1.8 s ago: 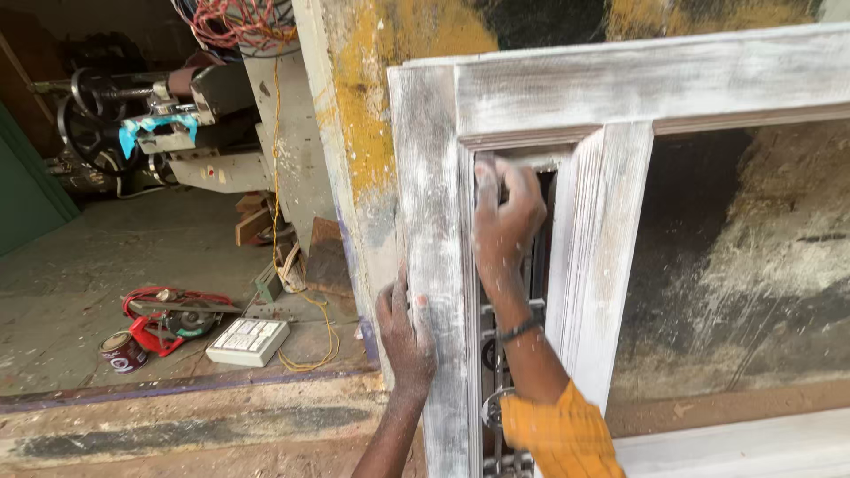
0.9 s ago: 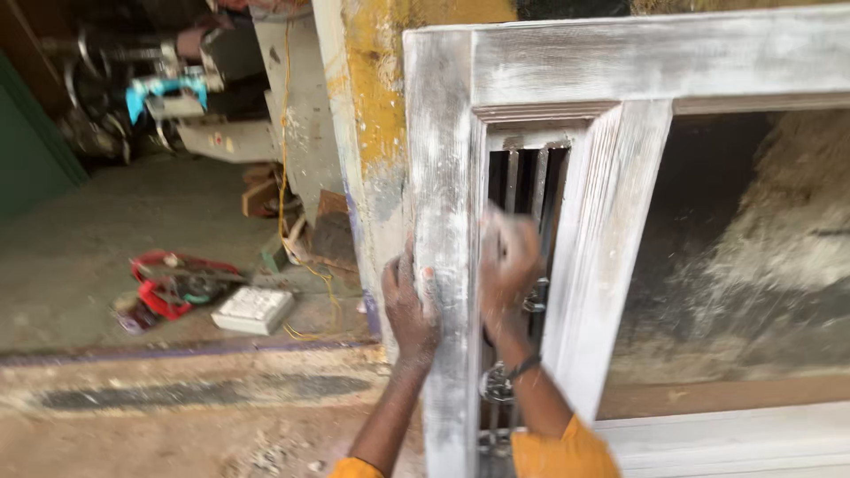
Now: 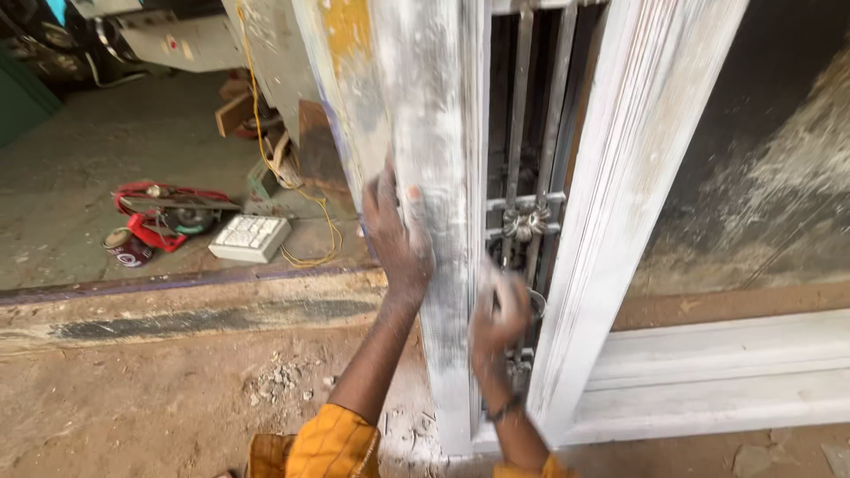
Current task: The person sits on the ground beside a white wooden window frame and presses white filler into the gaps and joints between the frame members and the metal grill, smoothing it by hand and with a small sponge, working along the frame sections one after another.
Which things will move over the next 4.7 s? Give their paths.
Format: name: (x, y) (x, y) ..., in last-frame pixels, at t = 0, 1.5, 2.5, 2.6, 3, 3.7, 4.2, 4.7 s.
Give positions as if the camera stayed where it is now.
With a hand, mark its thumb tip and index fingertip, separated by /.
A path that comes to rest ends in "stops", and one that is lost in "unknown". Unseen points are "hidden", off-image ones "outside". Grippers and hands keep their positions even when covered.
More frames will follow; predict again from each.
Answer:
small dusty grey sanding sponge: (486, 275) (485, 389) (486, 387) (489, 373) (490, 364) (487, 380) (487, 372) (490, 409)
left hand: (413, 187)/(386, 157) (402, 198)/(384, 171) (403, 204)/(385, 173) (401, 206)/(385, 174) (405, 206)/(387, 175) (401, 205)/(388, 172) (438, 274)/(378, 241) (459, 393)/(430, 365)
right hand: (487, 278)/(489, 264) (482, 375)/(484, 367) (487, 384)/(487, 372) (489, 371)/(487, 357) (493, 360)/(490, 344) (488, 378)/(487, 364) (486, 371)/(487, 359) (489, 415)/(489, 398)

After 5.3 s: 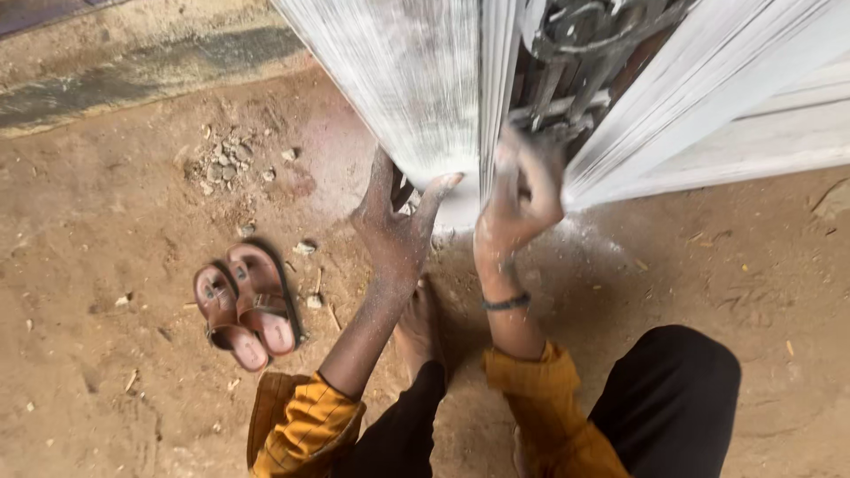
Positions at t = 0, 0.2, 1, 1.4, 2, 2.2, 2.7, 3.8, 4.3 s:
small dusty grey sanding sponge: (507, 146) (505, 145) (500, 180) (493, 207) (495, 205) (488, 186) (493, 191) outside hidden
left hand: (450, 175)/(393, 125) (446, 178)/(389, 131) (453, 184)/(398, 142) (449, 202)/(413, 171) (450, 212)/(419, 187) (452, 210)/(421, 185) (458, 206)/(428, 176) (450, 177)/(402, 118) unknown
right hand: (510, 160)/(508, 143) (508, 165)/(505, 152) (497, 189)/(505, 171) (494, 206)/(496, 189) (498, 208)/(502, 186) (491, 199)/(489, 180) (494, 195)/(494, 177) outside unknown

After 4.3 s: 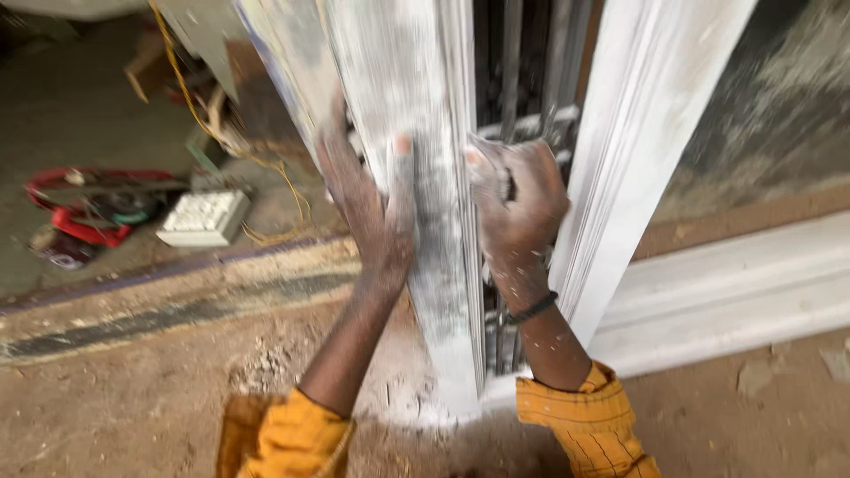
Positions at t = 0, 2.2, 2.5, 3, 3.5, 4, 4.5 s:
small dusty grey sanding sponge: (483, 157) hidden (454, 224) (476, 313) (457, 53) (491, 257) (484, 248)
right hand: (480, 162)/(492, 162) (413, 87)/(428, 37) (453, 220)/(451, 197) (470, 300)/(474, 290) (465, 83)/(480, 52) (489, 257)/(496, 248) (480, 237)/(490, 225)

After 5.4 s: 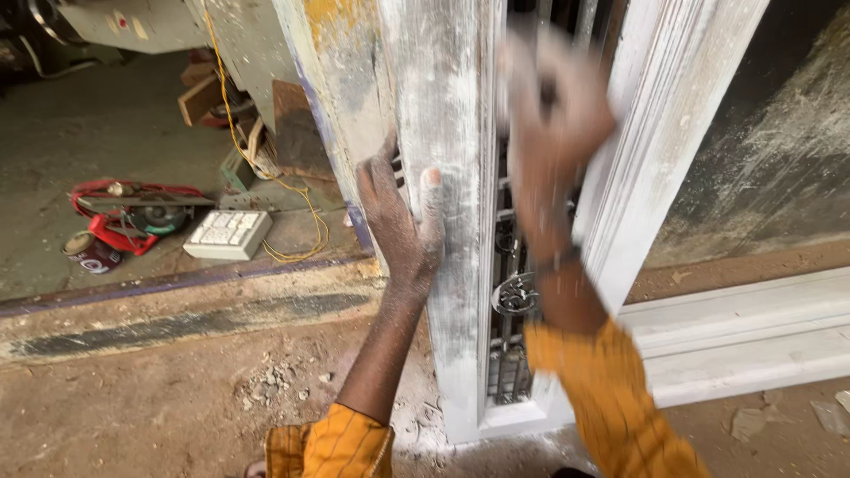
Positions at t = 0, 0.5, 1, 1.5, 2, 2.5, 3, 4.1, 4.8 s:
small dusty grey sanding sponge: (509, 73) (515, 50) (512, 89) (508, 116) (508, 112) (510, 18) outside (501, 235) (491, 301)
left hand: (437, 170)/(391, 130) (434, 166)/(390, 128) (435, 168)/(389, 130) (435, 166)/(388, 129) (432, 165)/(387, 127) (432, 167)/(388, 130) (436, 164)/(392, 128) (428, 175)/(385, 145) (393, 205)/(348, 173)
right hand: (525, 70)/(529, 71) (510, 36)/(531, 38) (512, 70)/(526, 72) (505, 86)/(523, 90) (502, 82)/(518, 95) outside/(525, 2) outside (498, 236)/(513, 241) (491, 301)/(503, 312)

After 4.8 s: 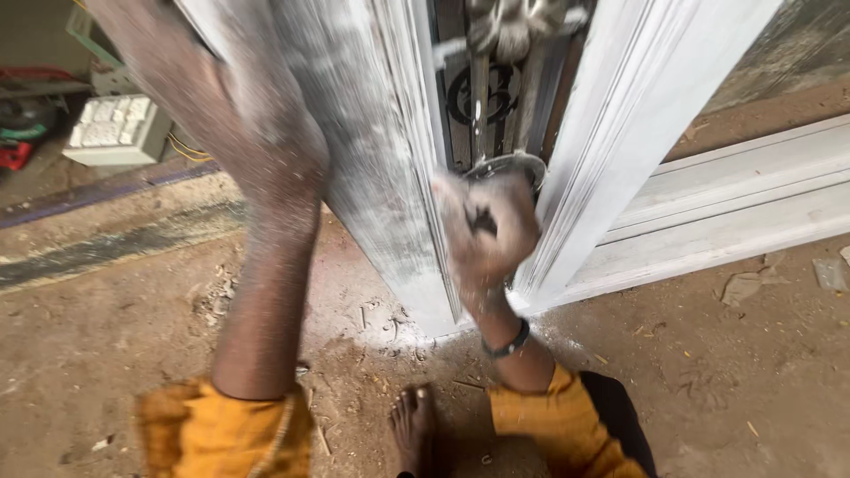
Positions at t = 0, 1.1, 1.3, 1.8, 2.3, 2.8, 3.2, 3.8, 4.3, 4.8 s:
small dusty grey sanding sponge: (448, 190) (467, 312) (470, 321) (468, 303) (490, 269) (470, 255) (468, 316) (469, 314) (481, 299) (468, 326)
left hand: (237, 40)/outside (406, 452)/(420, 399) (411, 452)/(419, 399) (411, 443)/(421, 394) (412, 435)/(421, 383) (394, 419)/(401, 365) (407, 449)/(423, 392) (415, 331)/(378, 285) (438, 287)/(367, 250) (440, 289)/(365, 255)
right hand: (447, 190)/(464, 204) (460, 309)/(471, 315) (464, 321)/(473, 321) (461, 300)/(469, 309) (487, 269)/(489, 264) (466, 259)/(477, 254) (467, 314)/(474, 316) (464, 311)/(473, 306) (487, 297)/(489, 301) (470, 328)/(469, 315)

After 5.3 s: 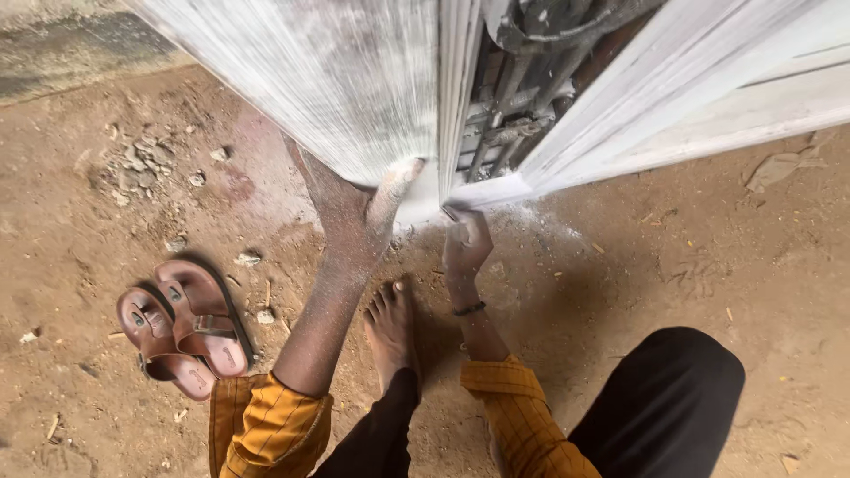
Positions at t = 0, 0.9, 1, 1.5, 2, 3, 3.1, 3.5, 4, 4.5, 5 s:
small dusty grey sanding sponge: (452, 214) (478, 214) (467, 209) (483, 219) (442, 240) (466, 202) (464, 202) (470, 194) (470, 197) (485, 203) (485, 197)
left hand: (415, 167)/(300, 115) (427, 171)/(309, 119) (429, 169)/(309, 116) (427, 166)/(303, 116) (418, 167)/(299, 130) (403, 178)/(290, 138) (401, 177)/(295, 138) (407, 179)/(294, 138) (406, 179)/(292, 142) (412, 175)/(290, 139) (421, 167)/(297, 129)
right hand: (450, 206)/(451, 199) (467, 215)/(471, 212) (459, 220)/(462, 212) (467, 212)/(464, 205) (452, 221)/(452, 210) (461, 191)/(463, 183) (462, 192)/(460, 182) (478, 200)/(465, 188) (472, 195)/(464, 188) (491, 201)/(484, 192) (486, 195)/(494, 183)

